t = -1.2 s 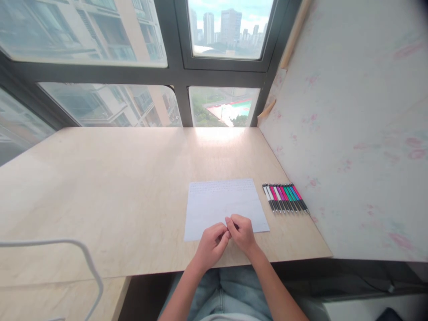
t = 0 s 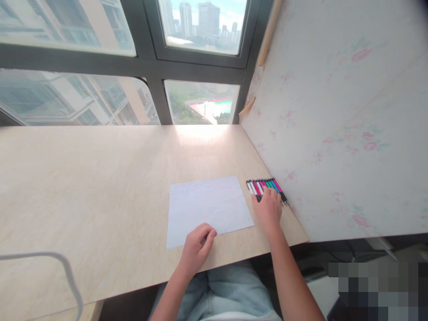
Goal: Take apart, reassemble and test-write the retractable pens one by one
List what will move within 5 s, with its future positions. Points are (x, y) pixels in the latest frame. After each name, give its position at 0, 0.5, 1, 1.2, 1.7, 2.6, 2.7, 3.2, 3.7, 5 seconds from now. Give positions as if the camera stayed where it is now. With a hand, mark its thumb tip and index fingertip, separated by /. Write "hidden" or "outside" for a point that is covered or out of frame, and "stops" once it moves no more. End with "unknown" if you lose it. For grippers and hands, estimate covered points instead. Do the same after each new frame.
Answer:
bunch of white and pink pens: (256, 188) (251, 188) (238, 198) (207, 214) (200, 223) (133, 209) (138, 210) (134, 214) stops
bunch of teal, pink and blue pens: (275, 186) (275, 186) (275, 186) (275, 186) (275, 186) (265, 189) (265, 189) (266, 190) (173, 199) (131, 208)
left hand: (214, 232)/(215, 241) (212, 235)/(215, 243) (210, 232)/(216, 232) (205, 223)/(211, 212) (204, 222)/(207, 214) (132, 216)/(141, 203) (140, 214)/(146, 203) (142, 215)/(139, 204) (141, 218)/(139, 204) (137, 217)/(133, 206)
right hand: (256, 195)/(263, 188) (256, 194)/(264, 191) (243, 205)/(245, 204) (218, 222)/(217, 219) (208, 236)/(204, 224) (266, 191)/(273, 193) (267, 193)/(271, 194) (265, 194)/(270, 195) (181, 204)/(179, 197) (168, 208)/(164, 203)

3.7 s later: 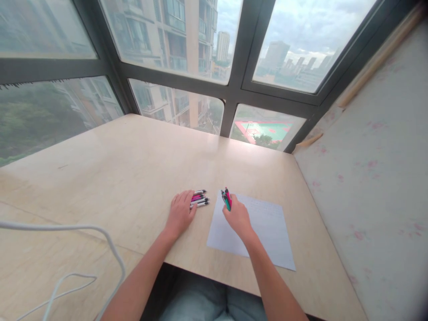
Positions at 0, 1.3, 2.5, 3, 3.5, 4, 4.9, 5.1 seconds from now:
bunch of teal, pink and blue pens: (227, 200) (195, 193) stops
teal retractable pen: hidden hidden (208, 238) (241, 230) (231, 229) (235, 234) stops
black rubber pen grip: hidden hidden (217, 233) (258, 235) (243, 234) (250, 242) stops
left hand: (195, 203)/(197, 191) (194, 202)/(193, 192) (181, 195)/(180, 189) (236, 233)/(230, 217) (228, 229)/(226, 225) (234, 234)/(234, 232) (247, 242)/(247, 241) (246, 241)/(246, 239)
right hand: (227, 207)/(227, 200) (215, 205)/(213, 199) (225, 230)/(223, 231) (267, 237)/(263, 236) (264, 237)/(259, 239) (259, 245)/(254, 256) (260, 250)/(256, 258) (261, 249)/(257, 246)

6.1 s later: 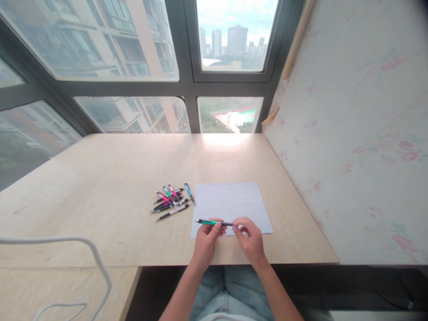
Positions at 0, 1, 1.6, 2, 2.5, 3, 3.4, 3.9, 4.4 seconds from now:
small metal pen tip cone: hidden (237, 213) (220, 197) stops
black rubber pen grip: (227, 224) (221, 218) (220, 219) (219, 218) (224, 218) (231, 208) (222, 198) stops
left hand: (221, 224)/(223, 222) (212, 220)/(215, 218) (213, 221)/(216, 219) (213, 221)/(216, 218) (212, 220)/(215, 219) (210, 220)/(211, 218) (211, 220)/(211, 218) (217, 223)/(218, 220) (216, 223)/(218, 220)
right hand: (236, 227)/(234, 227) (239, 214)/(237, 214) (221, 198)/(220, 199) (227, 201)/(224, 208) (230, 221)/(228, 221) (236, 211)/(233, 208) (226, 202)/(224, 198) (230, 217)/(232, 230) (233, 219)/(234, 230)

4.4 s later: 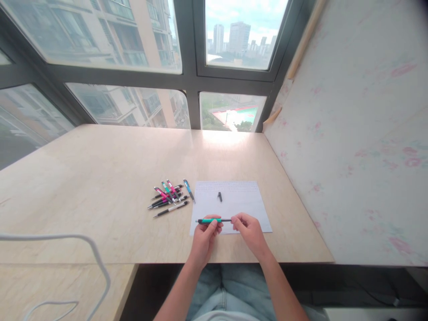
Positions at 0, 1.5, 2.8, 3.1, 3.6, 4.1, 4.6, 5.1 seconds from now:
right hand: (233, 218)/(234, 229) (232, 224)/(229, 234) (233, 220)/(234, 213) (235, 218)/(234, 223) (236, 216)/(235, 224) (236, 218)/(234, 220) (235, 219)/(234, 222) (239, 217)/(236, 217)

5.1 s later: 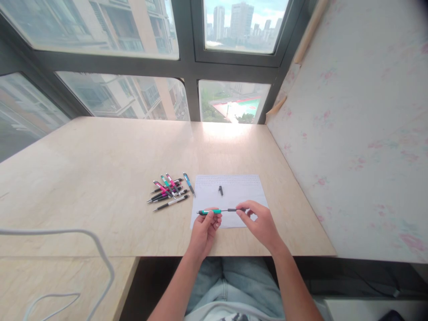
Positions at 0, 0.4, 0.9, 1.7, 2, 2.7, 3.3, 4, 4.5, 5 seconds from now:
black pen front barrel tube: (233, 210) (247, 207) (230, 187) (225, 192) stops
thin ink refill: (225, 210) (228, 210) (227, 210) (227, 212) (225, 213) (224, 213) (237, 218) (231, 193) stops
left hand: (212, 212)/(216, 211) (210, 211)/(215, 210) (211, 212)/(214, 210) (214, 213)/(216, 211) (215, 213)/(215, 210) (215, 213)/(214, 209) (215, 213)/(215, 210) (215, 214)/(216, 211) (226, 214)/(225, 212) (223, 211)/(221, 210)
right hand: (240, 212)/(236, 212) (252, 210)/(250, 208) (234, 190)/(232, 191) (235, 212)/(234, 217) (236, 217)/(235, 219) (231, 194)/(230, 195) (249, 223)/(246, 225) (233, 201)/(231, 204) (228, 209)/(226, 214) (228, 212)/(227, 212)

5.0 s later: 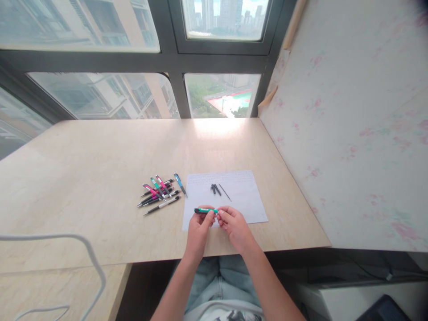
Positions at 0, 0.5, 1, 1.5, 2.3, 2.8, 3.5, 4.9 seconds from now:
teal retractable pen: (207, 211) (207, 213) (207, 214) (207, 215) (206, 214) (204, 214) (211, 213) (229, 191)
tiny metal pen ring: hidden (218, 212) (230, 196) (224, 194) stops
left hand: (214, 212)/(213, 210) (212, 214)/(213, 211) (212, 216)/(213, 213) (212, 217)/(214, 214) (210, 216)/(211, 212) (208, 215)/(207, 213) (217, 216)/(215, 214) (213, 221)/(218, 219)
right hand: (219, 212)/(219, 212) (218, 216)/(218, 217) (233, 198)/(230, 197) (226, 198)/(224, 198) (227, 201)/(224, 198) (217, 212)/(215, 214) (222, 211)/(220, 215) (237, 199)/(238, 206)

